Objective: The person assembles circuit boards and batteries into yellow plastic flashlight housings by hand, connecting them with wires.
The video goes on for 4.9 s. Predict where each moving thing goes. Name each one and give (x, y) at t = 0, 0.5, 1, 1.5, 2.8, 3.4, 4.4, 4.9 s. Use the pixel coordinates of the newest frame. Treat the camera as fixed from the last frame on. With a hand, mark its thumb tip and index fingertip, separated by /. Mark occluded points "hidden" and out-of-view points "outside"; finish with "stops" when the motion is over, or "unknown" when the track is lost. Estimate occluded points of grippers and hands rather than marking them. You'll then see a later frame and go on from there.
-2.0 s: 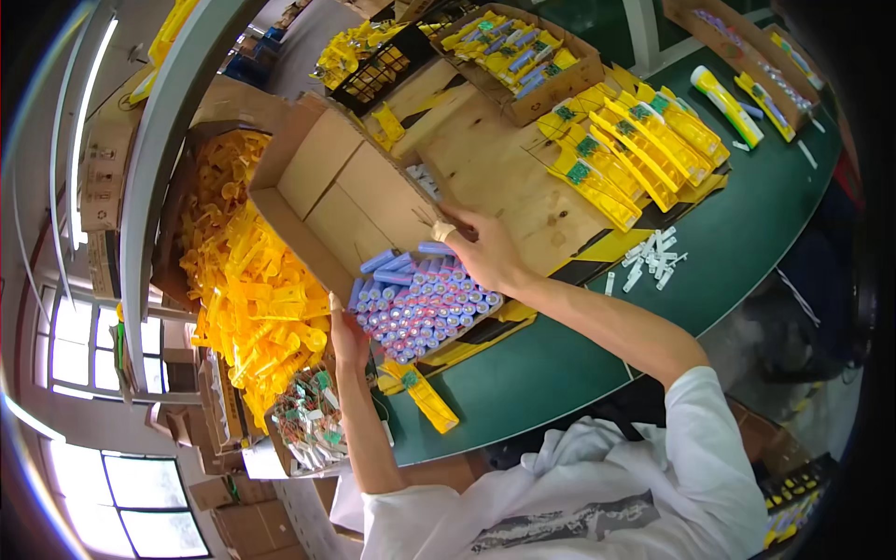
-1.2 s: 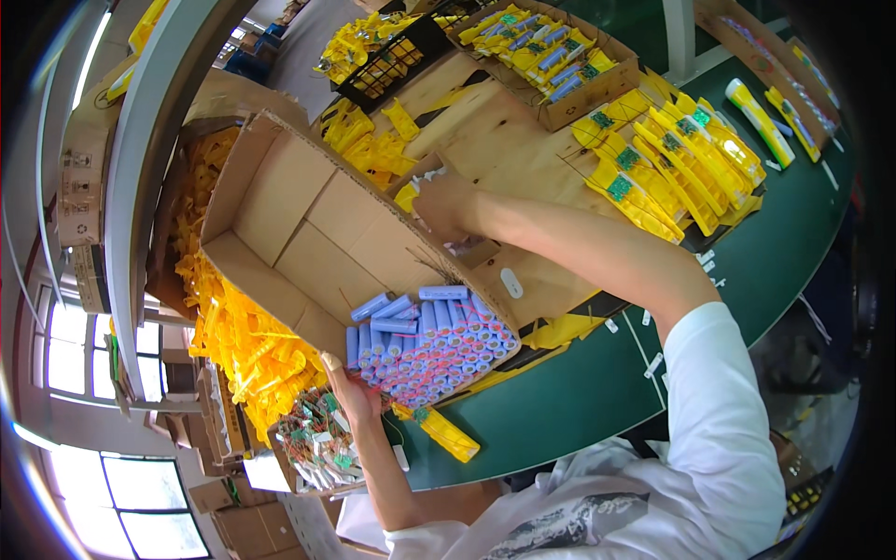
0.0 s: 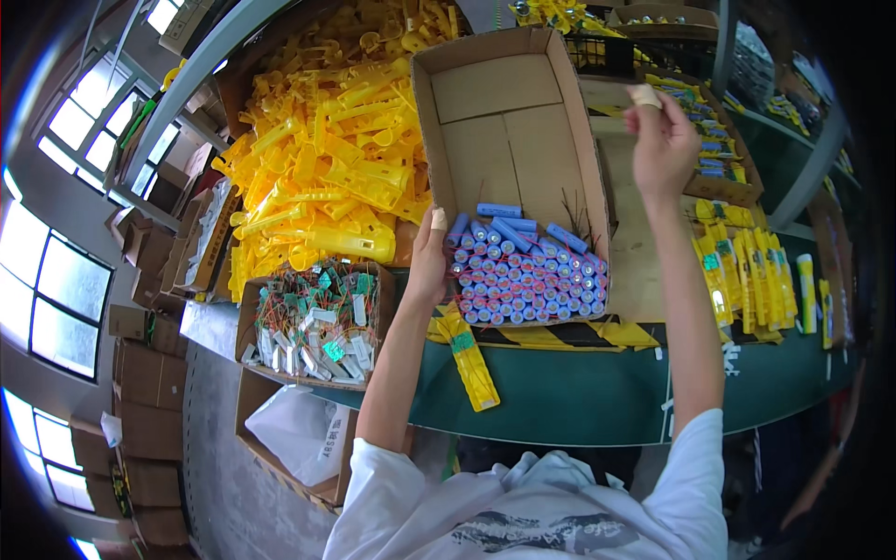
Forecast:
cardboard box of purple batteries: (512, 182) (516, 168) (518, 161) (513, 166) (569, 240) stops
yellow flashlight housing half: (469, 361) (469, 361) (469, 361) (469, 361) (469, 361) (460, 370) (574, 413) (578, 412)
white oval plastic cover: hidden hidden hidden hidden hidden (633, 369) (603, 412) (601, 411)
left hand: (437, 214)/(451, 202) (427, 228)/(434, 211) (421, 230)/(427, 213) (418, 230)/(426, 215) (428, 274)/(419, 256) (470, 396)/(459, 367) (592, 415)/(587, 381) (580, 392)/(578, 358)
right hand: (638, 94)/(628, 91) (559, 188)/(562, 174) (561, 195)/(565, 181) (544, 186)/(547, 173) (681, 310)/(690, 279) (628, 385)/(631, 381) (597, 427)/(597, 398) (605, 416)/(601, 397)

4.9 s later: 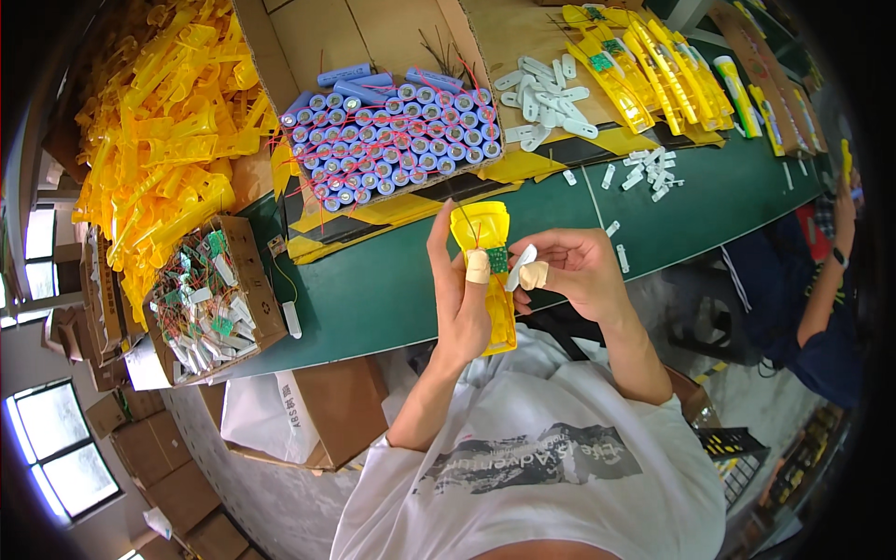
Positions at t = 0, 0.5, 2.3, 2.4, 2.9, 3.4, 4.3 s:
yellow flashlight housing half: (489, 277) (497, 265) (505, 265) (506, 267) (506, 274) (495, 257) (501, 266)
white oval plastic cover: (521, 266) (520, 252) (541, 254) (544, 259) (538, 251) (531, 243) (527, 250)
left hand: (480, 251)/(464, 211) (495, 253)/(495, 232) (494, 236)/(498, 235) (492, 237)/(497, 236) (502, 241)/(504, 241) (498, 241)/(491, 233) (499, 242)/(498, 235)
right hand: (528, 270)/(515, 248) (524, 266)/(513, 238) (529, 257)/(529, 244) (522, 269)/(528, 250) (522, 263)/(529, 252) (543, 235)/(536, 223) (529, 253)/(528, 230)

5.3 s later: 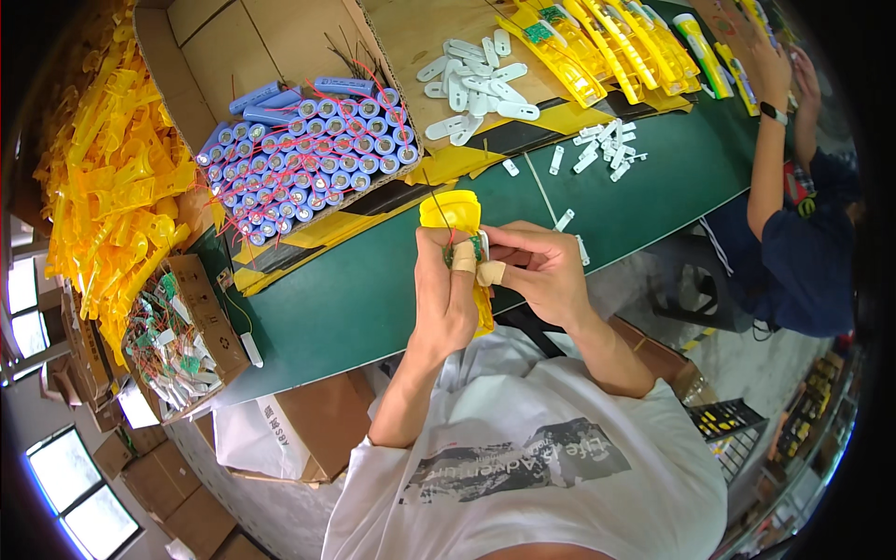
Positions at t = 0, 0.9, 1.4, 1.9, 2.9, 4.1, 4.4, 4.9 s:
yellow flashlight housing half: (463, 263) (469, 252) (479, 250) (495, 241) hidden hidden hidden hidden
yellow flashlight housing half: hidden hidden hidden hidden hidden (445, 302) (441, 293) (425, 279)
left hand: (463, 248)/(460, 244) (471, 239)/(469, 231) (483, 237)/(407, 187) (503, 225)/(424, 182) (343, 309)/(331, 294) (455, 343)/(506, 323) (229, 342)/(204, 326) (268, 342)/(253, 338)
right hand: (487, 269)/(479, 231) (495, 257)/(488, 222) (508, 271)/(499, 230) (521, 319)/(529, 231) (573, 218)/(562, 171) (542, 273)/(459, 252) (450, 322)/(427, 270) (437, 298)/(427, 257)

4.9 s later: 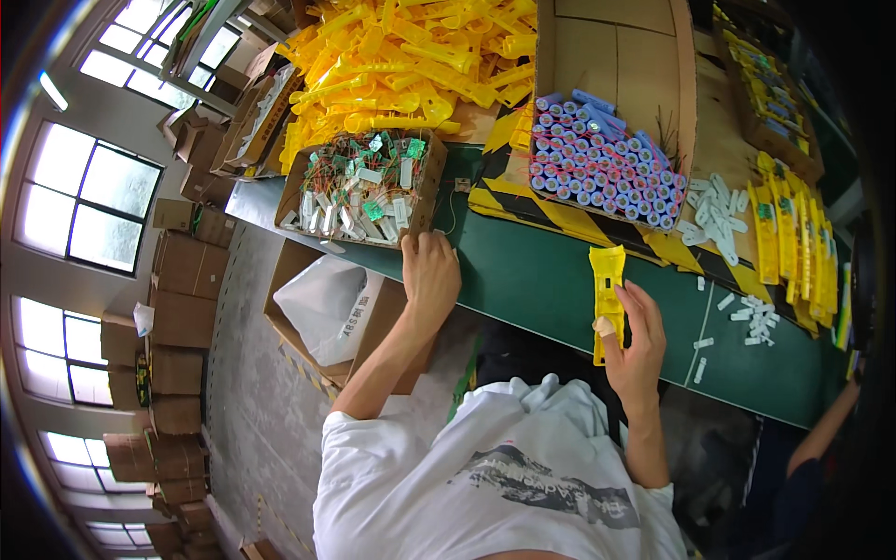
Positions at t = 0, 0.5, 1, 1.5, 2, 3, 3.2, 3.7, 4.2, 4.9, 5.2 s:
yellow flashlight housing half: (608, 302) (603, 300) (620, 304) (620, 304) (621, 314) (613, 315) (625, 326) (626, 232) (589, 214) (609, 244) (638, 305)
green circuit board wired to white light strip: (454, 213) (448, 258) (566, 412) (611, 382) (620, 371) (623, 317) (634, 316) (675, 311) (635, 340) (654, 322) (639, 306)
left hand: (448, 251)/(440, 237) (433, 292)/(428, 271) (543, 402)/(552, 395) (614, 343)/(594, 282) (616, 351)/(605, 319) (624, 338)/(618, 311) (630, 334)/(625, 316) (616, 258)/(604, 219) (583, 226)/(576, 193) (580, 271)/(581, 196) (611, 318)/(619, 304)
right hand: (605, 320)/(623, 289) (608, 370)/(615, 359) (545, 428)/(545, 403) (613, 391)/(606, 404) (616, 385)/(616, 393) (635, 340)/(642, 316) (643, 329)/(643, 311) (688, 381)/(702, 332) (627, 366)/(646, 321) (660, 334)/(674, 293) (658, 297)/(644, 270)

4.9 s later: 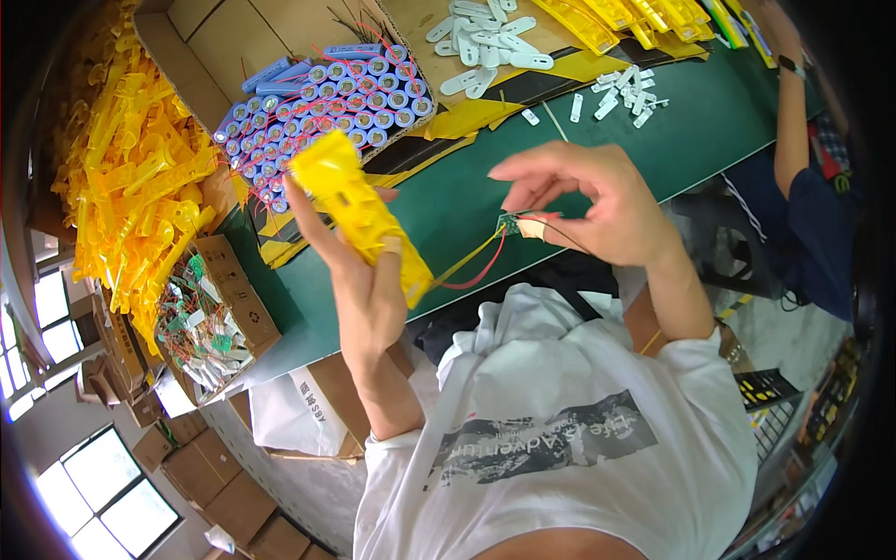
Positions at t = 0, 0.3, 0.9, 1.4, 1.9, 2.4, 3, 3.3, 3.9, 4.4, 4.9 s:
yellow flashlight housing half: (361, 217) (459, 241) (435, 225) (424, 225) (427, 237) (426, 238) (432, 235) (415, 236) (416, 232) (388, 241) (380, 261)
green circuit board wired to white light strip: (504, 227) (477, 218) (446, 218) (476, 220) (464, 210) (459, 208) (461, 212) (444, 214) (444, 220) (415, 209) (413, 231)
white oval plastic cover: hidden hidden hidden hidden hidden hidden hidden hidden hidden (528, 60) (465, 240)
left hand: (387, 245)/(315, 182) (468, 247)/(464, 223) (445, 231)/(443, 214) (473, 236)/(466, 233) (460, 234)/(409, 186) (414, 231)/(418, 179) (445, 225)/(422, 179) (429, 227)/(404, 184) (426, 231)/(401, 194) (420, 221)/(412, 192) (450, 240)/(405, 214)
right hand: (527, 226)/(498, 175) (486, 194)/(440, 187) (505, 178)/(484, 143) (503, 223)/(495, 203) (487, 205)/(482, 194) (481, 205)/(479, 195) (479, 211)/(484, 201) (469, 215)/(465, 187) (472, 223)/(457, 198) (541, 80)/(541, 67) (468, 253)/(459, 218)

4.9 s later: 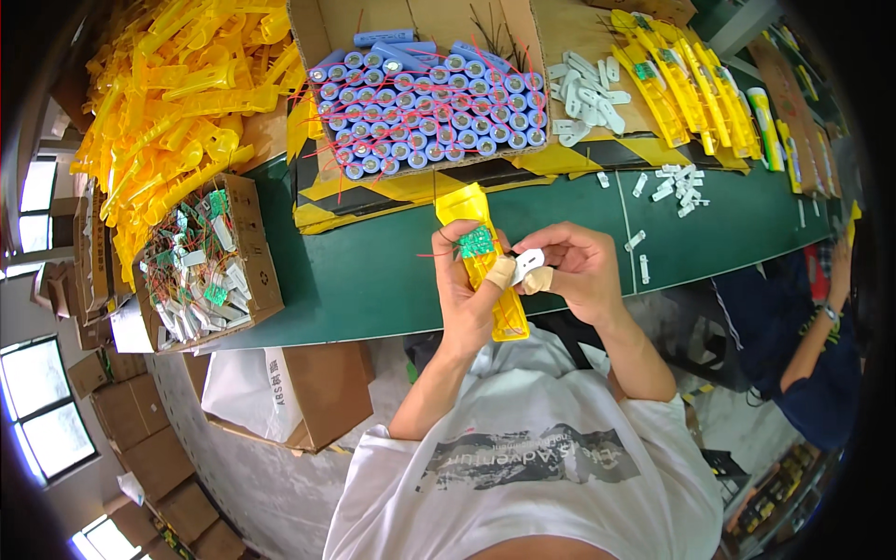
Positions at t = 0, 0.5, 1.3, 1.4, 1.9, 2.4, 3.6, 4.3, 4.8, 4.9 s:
yellow flashlight housing half: (483, 262) (497, 256) (508, 256) (506, 257) (496, 249) (515, 235) (748, 99) hidden hidden hidden
green circuit board wired to white light strip: (476, 242) (493, 240) (507, 241) (505, 243) (495, 239) (509, 211) (752, 99) hidden hidden hidden
white oval plastic cover: (525, 266) (534, 252) (525, 242) (524, 242) (513, 235) hidden hidden hidden hidden hidden
left hand: (508, 262)/(473, 224) (496, 245)/(491, 219) (507, 242)/(506, 228) (507, 242)/(508, 229) (496, 241)/(498, 225) (515, 224)/(501, 191) (498, 277)/(493, 280) (521, 294)/(513, 293) (167, 218)/(157, 217) (158, 199)/(144, 194)
right hand: (527, 279)/(523, 244) (535, 251)/(526, 226) (526, 261)/(519, 224) (526, 262)/(519, 226) (526, 254)/(517, 222) (540, 237)/(525, 188) (742, 123)/(759, 106) (748, 93)/(747, 87) (537, 282)/(516, 237) (517, 317)/(493, 276)

